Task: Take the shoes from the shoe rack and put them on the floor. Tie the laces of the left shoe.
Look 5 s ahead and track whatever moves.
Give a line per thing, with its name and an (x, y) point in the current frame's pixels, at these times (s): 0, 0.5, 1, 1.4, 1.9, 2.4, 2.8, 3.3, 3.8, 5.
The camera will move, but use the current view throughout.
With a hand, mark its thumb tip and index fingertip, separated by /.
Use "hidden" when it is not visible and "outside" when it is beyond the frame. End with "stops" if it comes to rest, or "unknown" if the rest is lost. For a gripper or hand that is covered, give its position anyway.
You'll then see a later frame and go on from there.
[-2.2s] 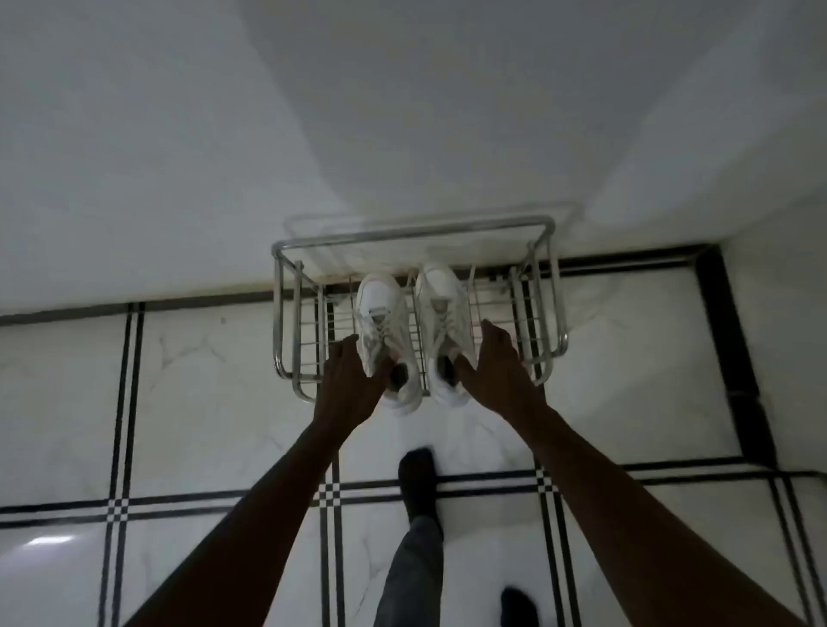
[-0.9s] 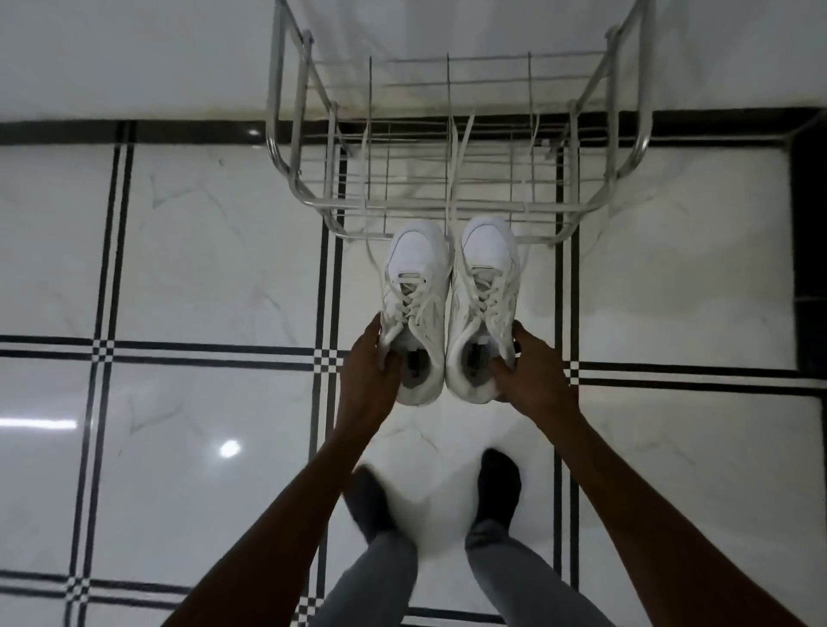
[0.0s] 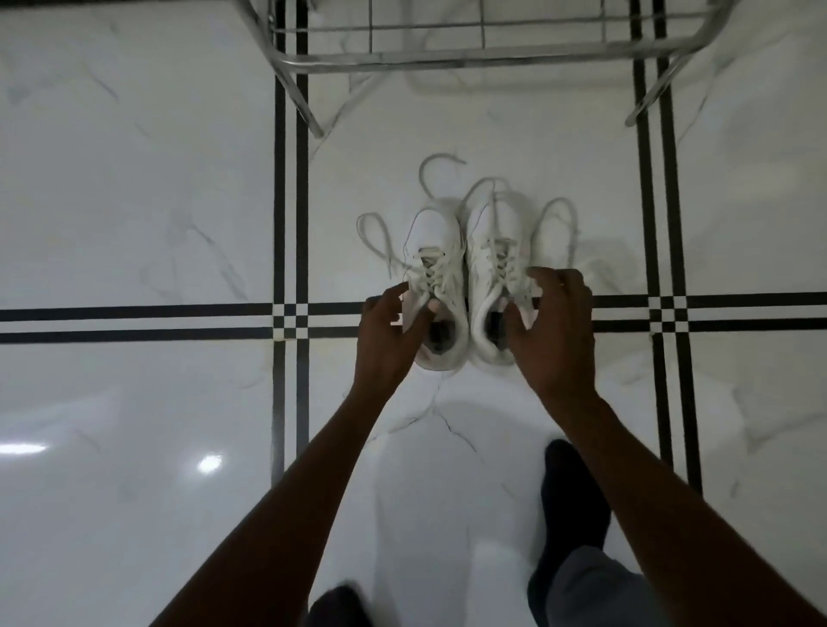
white sneaker (left foot): (434, 287) (434, 298) (427, 306) (422, 308) (420, 319) (417, 325) (419, 321) (418, 321) (419, 320) (420, 307)
left hand: (435, 305)/(414, 284) (418, 289)/(418, 287) (395, 294)/(407, 281) (392, 288)/(394, 286) (375, 256)/(396, 265) (395, 245)/(412, 270) (390, 250)/(400, 228) (363, 255)/(361, 247) (334, 253)/(333, 257) (369, 306)/(376, 291)
right hand: (508, 307)/(529, 278) (444, 281)/(444, 284) (447, 275)/(450, 274) (442, 275)/(451, 268) (446, 238)/(442, 240) (407, 276)/(420, 281) (423, 265)/(427, 251) (423, 259)/(431, 252) (444, 255)/(449, 256) (454, 319)/(456, 321)

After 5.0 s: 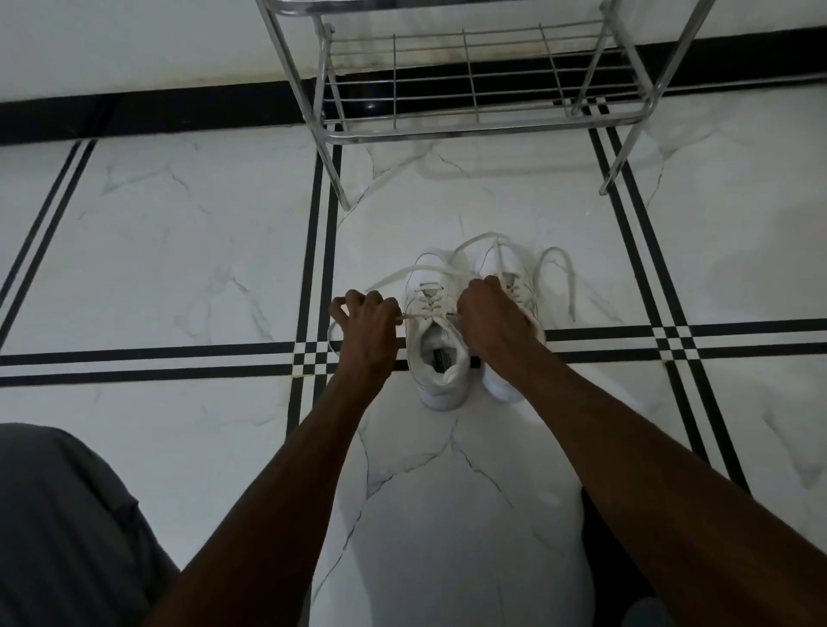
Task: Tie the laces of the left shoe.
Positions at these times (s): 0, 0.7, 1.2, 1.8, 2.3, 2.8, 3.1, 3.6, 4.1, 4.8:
left hand: (388, 332)/(395, 318) (400, 321)/(409, 324) (400, 336)/(394, 335) (387, 335)/(391, 335) (392, 276)/(412, 296) (405, 285)/(418, 271) (414, 287)/(428, 269) (405, 296)/(393, 273) (405, 300)/(411, 269) (367, 326)/(368, 325)
right hand: (468, 340)/(470, 340) (453, 307)/(444, 313) (465, 320)/(464, 329) (468, 322)/(461, 325) (455, 252)/(442, 273) (442, 287)/(444, 275) (426, 286)/(422, 286) (419, 287)/(417, 286) (426, 290)/(423, 288) (489, 306)/(497, 310)

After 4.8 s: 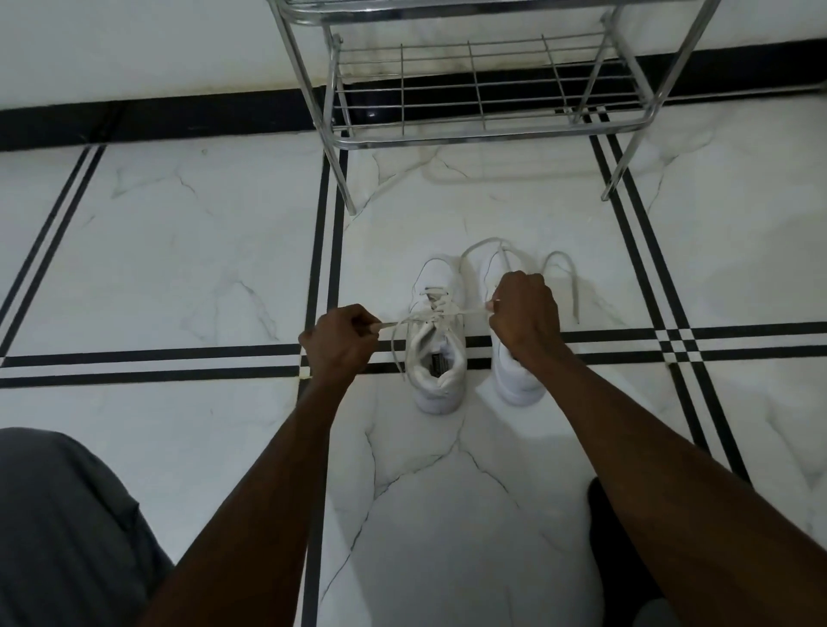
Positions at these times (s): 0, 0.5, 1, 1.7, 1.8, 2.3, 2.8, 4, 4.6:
white sneaker (left foot): (435, 335) (436, 334) (435, 336) (436, 336) (435, 336) (435, 335) (429, 336) (424, 338) (400, 332)
left hand: (375, 327)/(376, 326) (386, 314)/(386, 309) (410, 317)/(415, 315) (405, 319)/(411, 314) (402, 320)/(412, 315) (402, 315)/(410, 321) (396, 319)/(404, 326) (396, 324)/(399, 331) (372, 289)/(380, 302)
right hand: (495, 308)/(504, 312) (435, 298)/(466, 288) (462, 298)/(457, 299) (460, 309)/(449, 303) (466, 305)/(449, 302) (466, 327)/(457, 320) (467, 320)/(454, 327) (451, 330)/(454, 329) (447, 314)/(440, 304)

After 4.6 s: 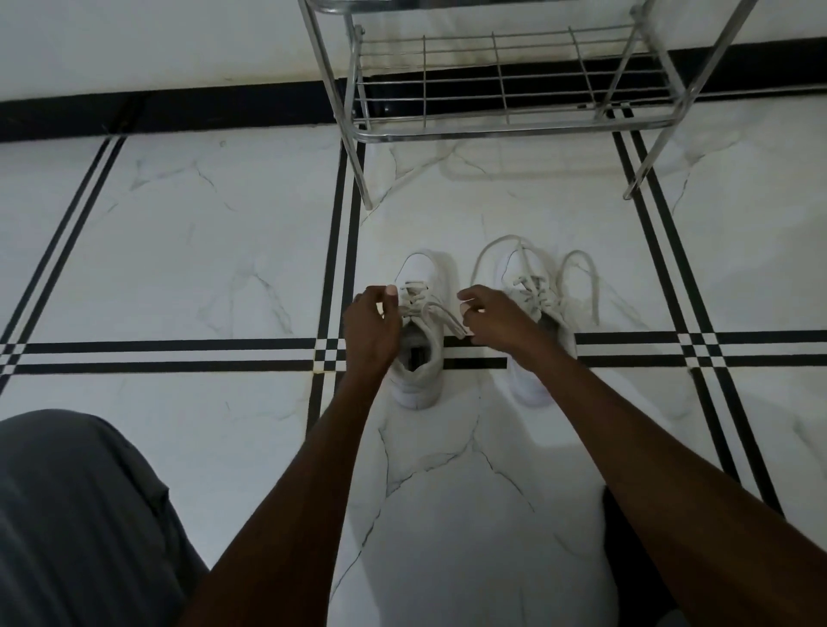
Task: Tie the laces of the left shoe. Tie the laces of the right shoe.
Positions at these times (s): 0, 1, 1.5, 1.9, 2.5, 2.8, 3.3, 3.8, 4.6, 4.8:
white sneaker (right foot): (536, 324) (515, 339) (514, 342) (508, 341) (513, 342) (512, 341) (512, 341) (505, 341) (506, 341) (512, 344)
left hand: (390, 286)/(396, 298) (514, 323)/(507, 322) (488, 312)/(486, 320) (490, 294)/(501, 303) (505, 250)/(510, 257) (510, 268)/(506, 283) (509, 269)/(508, 267) (409, 293)/(401, 292) (455, 327)/(466, 320) (447, 349)/(461, 334)
right hand: (465, 313)/(456, 302) (527, 315)/(525, 315) (538, 318)/(532, 316) (524, 305)/(520, 303) (508, 288)/(498, 285) (505, 293)/(506, 305) (527, 285)/(531, 275) (555, 312)/(563, 325) (543, 325)/(536, 329) (558, 337)/(549, 338)

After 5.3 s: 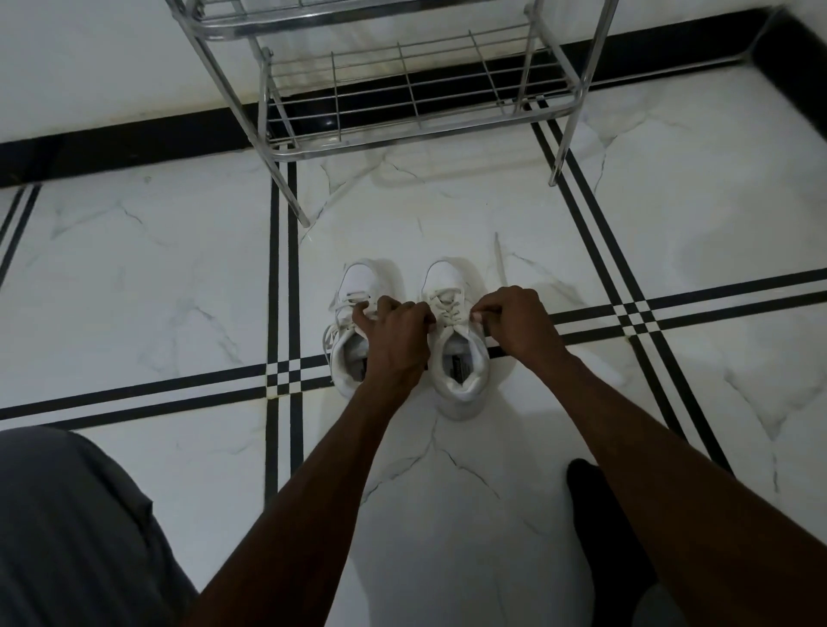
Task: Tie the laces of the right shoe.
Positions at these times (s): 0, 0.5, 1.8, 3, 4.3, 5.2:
left hand: (410, 337)/(425, 328) (419, 335)/(418, 331) (430, 278)/(439, 278) (422, 290)/(428, 263) (391, 332)/(397, 327) (405, 346)/(412, 343)
right hand: (481, 318)/(472, 320) (480, 323)/(481, 326) (464, 286)/(448, 266) (454, 292)/(455, 289) (505, 308)/(514, 311) (512, 336)/(504, 340)

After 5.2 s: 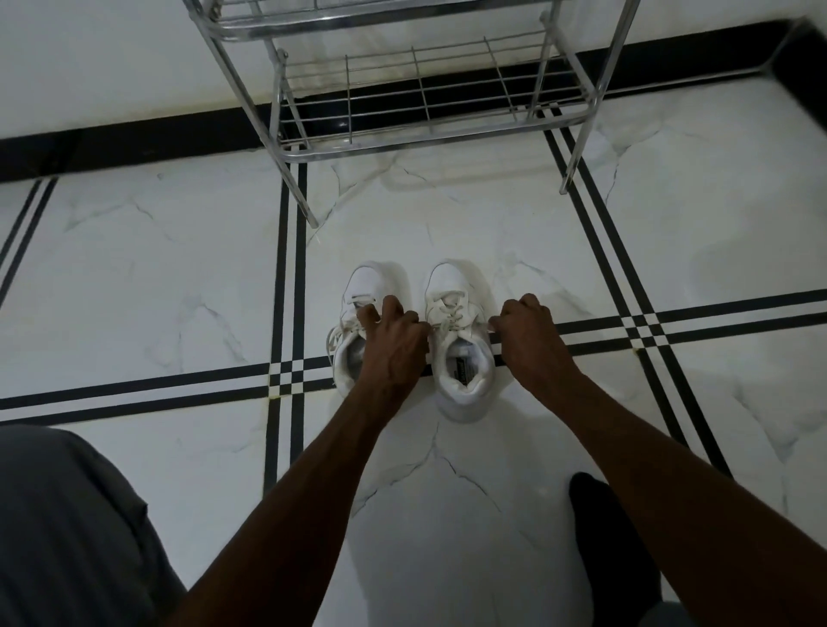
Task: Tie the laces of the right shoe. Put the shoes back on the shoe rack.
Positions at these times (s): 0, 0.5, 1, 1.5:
white sneaker (left foot): (363, 335) (367, 341) (391, 306) outside
white sneaker (right foot): (459, 340) (445, 336) (455, 296) outside
left hand: (408, 350)/(416, 347) (367, 332)/(364, 333) (381, 332)/(365, 301) outside
right hand: (517, 344)/(509, 348) (454, 352)/(466, 312) (466, 323)/(482, 281) outside

